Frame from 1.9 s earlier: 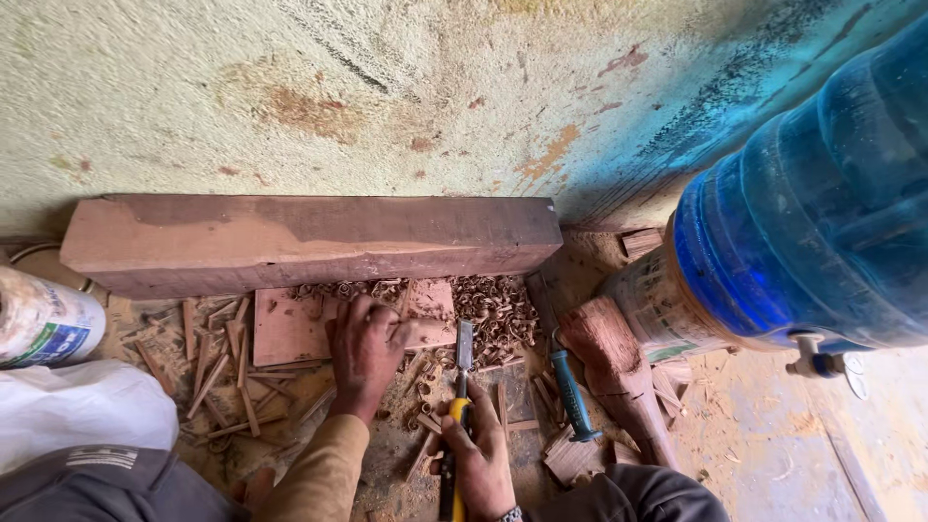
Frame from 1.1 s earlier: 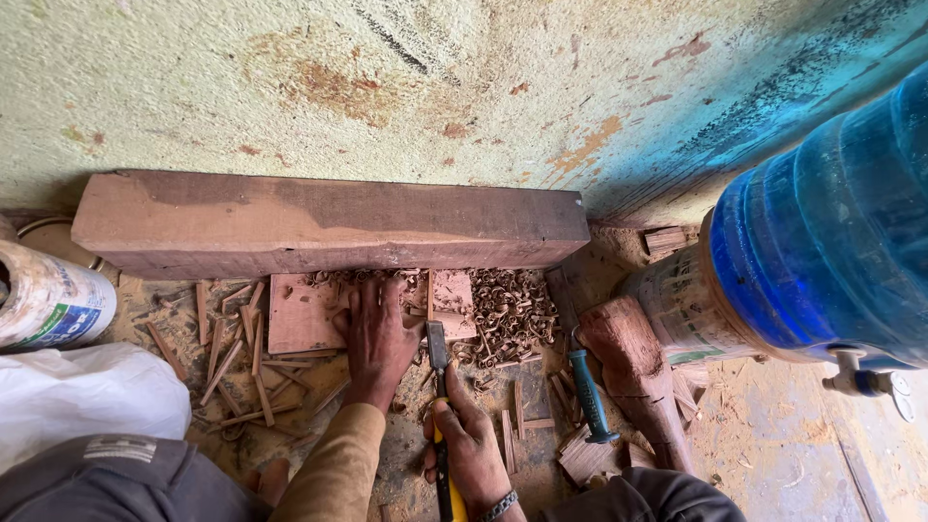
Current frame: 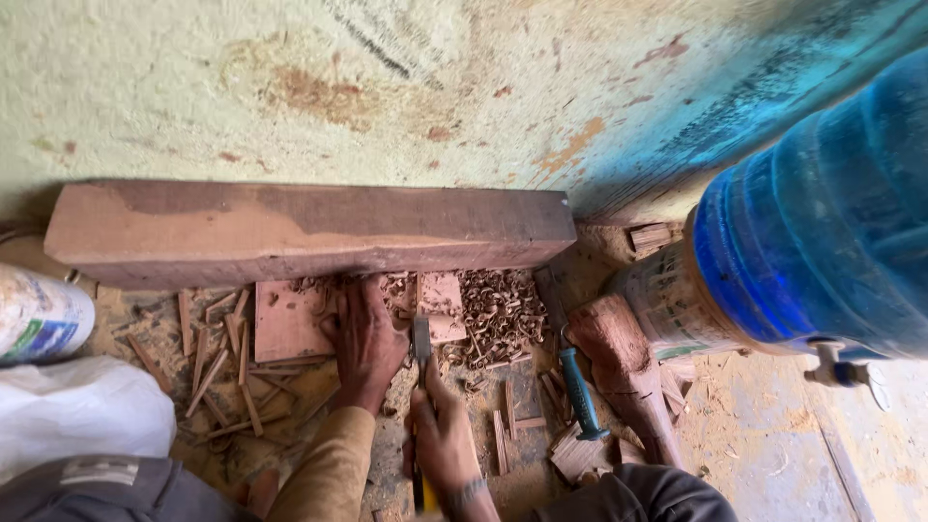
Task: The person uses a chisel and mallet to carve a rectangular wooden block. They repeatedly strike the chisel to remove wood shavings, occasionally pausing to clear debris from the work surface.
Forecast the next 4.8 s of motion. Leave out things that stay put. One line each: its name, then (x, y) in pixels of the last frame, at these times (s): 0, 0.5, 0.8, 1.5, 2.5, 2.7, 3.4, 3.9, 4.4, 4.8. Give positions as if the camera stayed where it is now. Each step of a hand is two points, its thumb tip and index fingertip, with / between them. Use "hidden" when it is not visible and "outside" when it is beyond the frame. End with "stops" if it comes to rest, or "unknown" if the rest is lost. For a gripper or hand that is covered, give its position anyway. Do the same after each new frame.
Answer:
chisel with yellow and black handle: (423, 394) (420, 361) (428, 361) (463, 404) (427, 392) (428, 400) (425, 374) (459, 361) (512, 414) (513, 412)
thin wooden peg: (419, 294) (415, 296) (413, 297) (407, 300) (421, 293) (421, 295) (416, 287) (411, 307) (375, 285) (416, 316)
left hand: (386, 328)/(375, 276) (376, 297)/(370, 266) (387, 314)/(382, 273) (415, 334)/(390, 317) (394, 335)/(376, 271) (407, 339)/(375, 272) (381, 318)/(373, 271) (431, 333)/(367, 273) (381, 285)/(379, 272) (399, 291)/(399, 260)
right hand: (417, 392)/(429, 358) (415, 353)/(426, 324) (422, 346)/(422, 321) (463, 396)/(473, 362) (419, 385)/(439, 348) (424, 396)/(437, 358) (425, 370)/(427, 336) (469, 350)/(467, 334) (514, 407)/(524, 367) (512, 408)/(526, 365)

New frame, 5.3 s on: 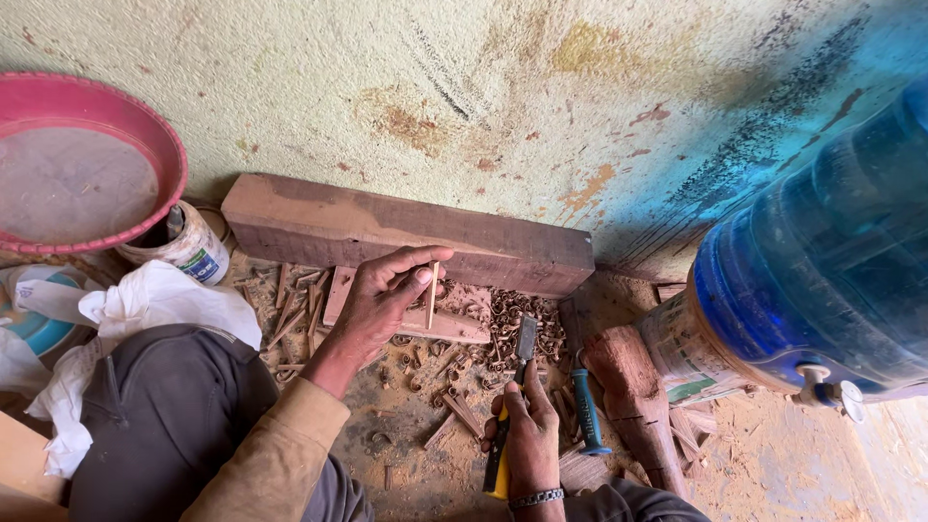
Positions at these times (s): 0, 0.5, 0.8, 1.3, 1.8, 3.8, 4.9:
chisel with yellow and black handle: (512, 394) (531, 383) (660, 410) (723, 441) (685, 426) (572, 411) (591, 426)
thin wooden peg: (432, 294) (391, 309) (367, 318) (336, 329) stops
thin wooden peg: (520, 409) (520, 409) (520, 409) (520, 409) (526, 405) hidden (455, 314)
left hand: (434, 275)/(445, 254) (395, 292)/(407, 270) (362, 305)/(368, 263) (489, 408)/(516, 401) (518, 423)/(519, 426) (496, 348)/(497, 338) (457, 335)/(448, 322)
right hand: (511, 388)/(530, 360) (530, 377)/(548, 346) (656, 400)/(661, 380) (707, 440)/(753, 414) (670, 423)/(707, 397) (575, 442)/(588, 422) (581, 427)/(603, 411)

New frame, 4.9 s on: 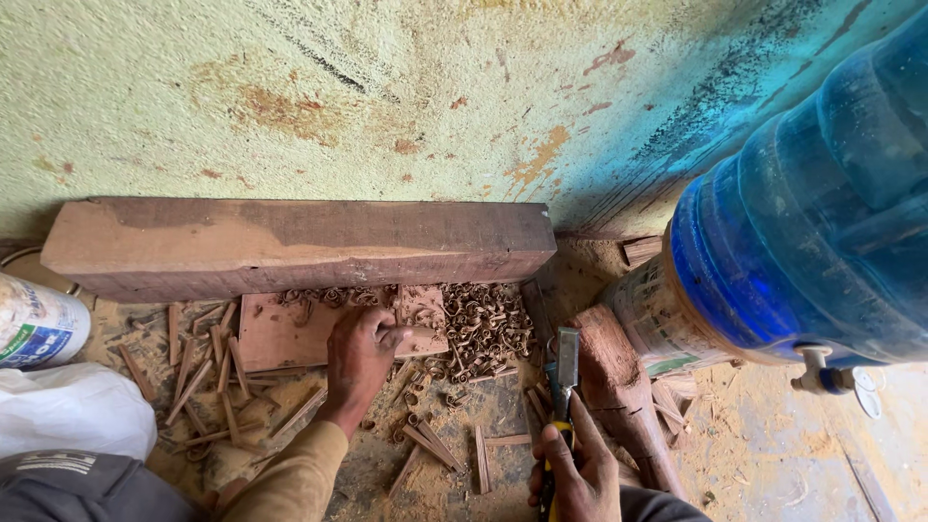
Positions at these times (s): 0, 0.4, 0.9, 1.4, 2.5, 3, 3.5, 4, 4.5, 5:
chisel with yellow and black handle: (561, 418) (516, 424) (424, 414) (414, 404) (411, 406) (406, 374) (446, 387) (458, 404) (425, 415) (416, 413)
left hand: (403, 331)/(391, 319) (407, 343)/(374, 290) (406, 345)/(371, 288) (404, 343)/(369, 287) (401, 336)/(361, 274) (416, 340)/(364, 282) (399, 344)/(385, 301) (375, 342)/(401, 317) (403, 343)/(377, 287) (405, 344)/(369, 284)
right hand: (550, 423)/(572, 396) (500, 459)/(515, 403) (423, 428)/(437, 386) (409, 415)/(428, 377) (405, 397)/(423, 366) (404, 367)/(411, 339) (439, 376)/(462, 346) (444, 430)/(466, 387) (421, 436)/(438, 397) (423, 428)/(429, 394)

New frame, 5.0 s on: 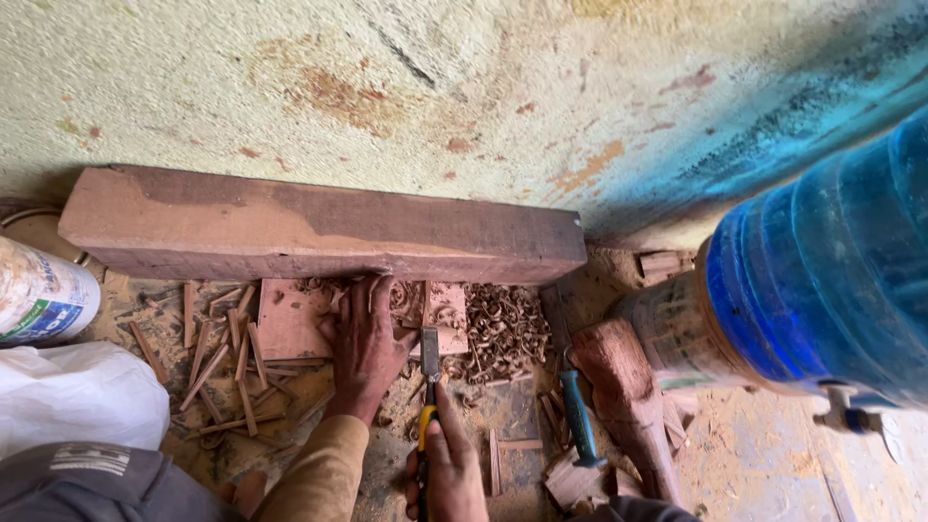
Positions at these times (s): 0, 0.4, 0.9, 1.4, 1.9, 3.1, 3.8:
chisel with yellow and black handle: (429, 409) (423, 409) (419, 380) (430, 408) (426, 385) (418, 395) (422, 375)
right hand: (437, 426)/(441, 390) (423, 407)/(432, 370) (423, 401)/(433, 366) (435, 422)/(438, 388) (434, 393)/(439, 359) (426, 389)/(431, 359) (428, 373)/(429, 349)

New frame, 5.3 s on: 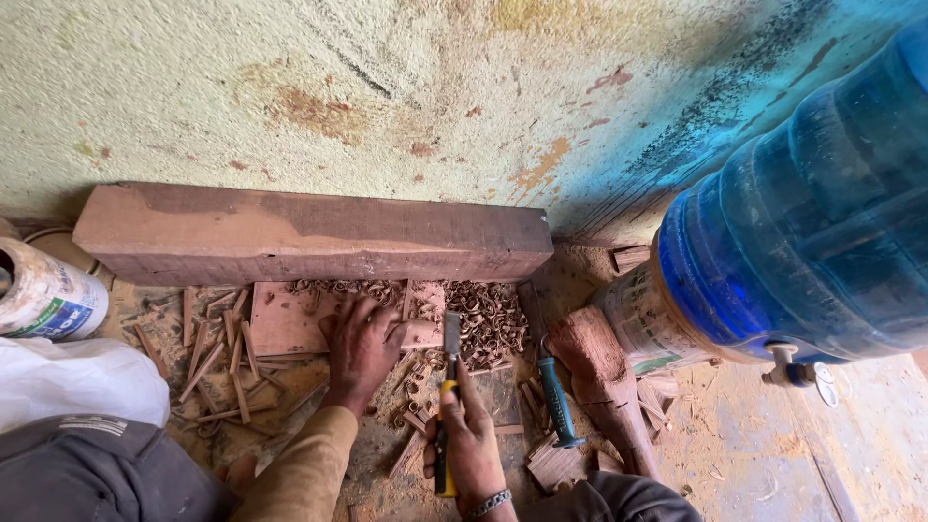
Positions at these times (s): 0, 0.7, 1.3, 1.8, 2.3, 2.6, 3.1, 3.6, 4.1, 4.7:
chisel with yellow and black handle: (450, 389) (415, 376) (412, 362) (414, 371) (422, 358) (452, 370) (440, 396) (414, 397) (411, 381) (414, 374)
left hand: (406, 327)/(392, 315) (406, 334)/(375, 279) (394, 320)/(378, 271) (413, 321)/(372, 268) (422, 333)/(380, 284) (409, 323)/(399, 312) (403, 334)/(376, 285) (396, 336)/(371, 279) (399, 330)/(376, 274) (388, 328)/(377, 275)
right hand: (449, 396)/(461, 366) (413, 380)/(427, 353) (408, 370)/(423, 343) (412, 367)/(423, 348) (420, 348)/(429, 324) (448, 369)/(463, 342) (433, 406)/(452, 374) (411, 407)/(426, 375) (407, 388)/(424, 358) (408, 372)/(426, 341)

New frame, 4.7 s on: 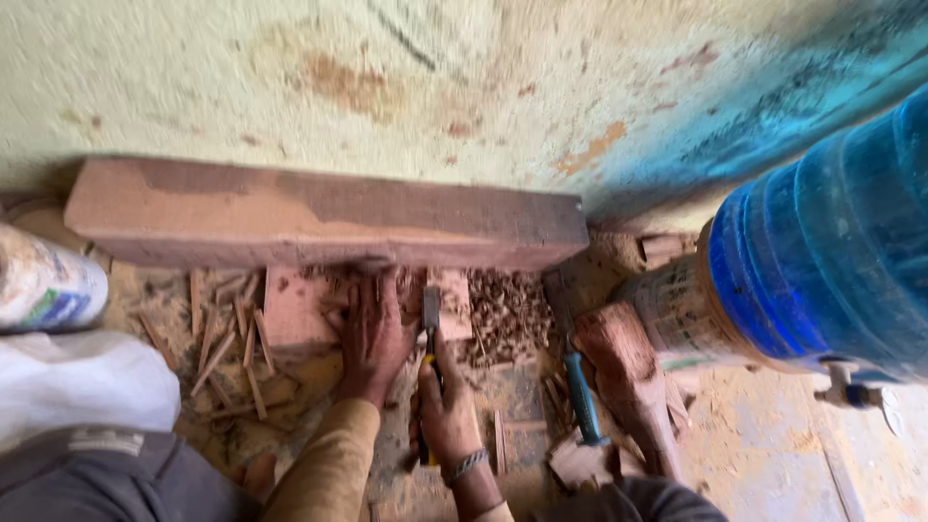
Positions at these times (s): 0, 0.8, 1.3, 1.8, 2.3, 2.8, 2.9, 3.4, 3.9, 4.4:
chisel with yellow and black handle: (429, 365) (483, 346) (455, 394) (436, 394) (430, 365) (434, 383) (435, 362) (431, 363) (433, 347) (476, 381)
thin wooden peg: (431, 278) (419, 287) (415, 289) (423, 287) (425, 280) (425, 287) (427, 276) (423, 276) (417, 281) (410, 285)
left hand: (399, 312)/(388, 256) (418, 315)/(407, 285) (419, 321)/(387, 280) (405, 326)/(385, 270) (422, 325)/(383, 268) (404, 323)/(385, 263) (402, 324)/(386, 265) (416, 309)/(383, 260) (389, 310)/(385, 261) (411, 309)/(398, 295)
right hand: (425, 364)/(442, 330) (485, 352)/(502, 319) (456, 401)/(468, 366) (435, 400)/(443, 364) (431, 361)/(443, 330) (433, 381)/(443, 347) (433, 366)/(443, 330) (427, 349)/(435, 317) (428, 338)/(439, 308) (480, 384)/(491, 354)

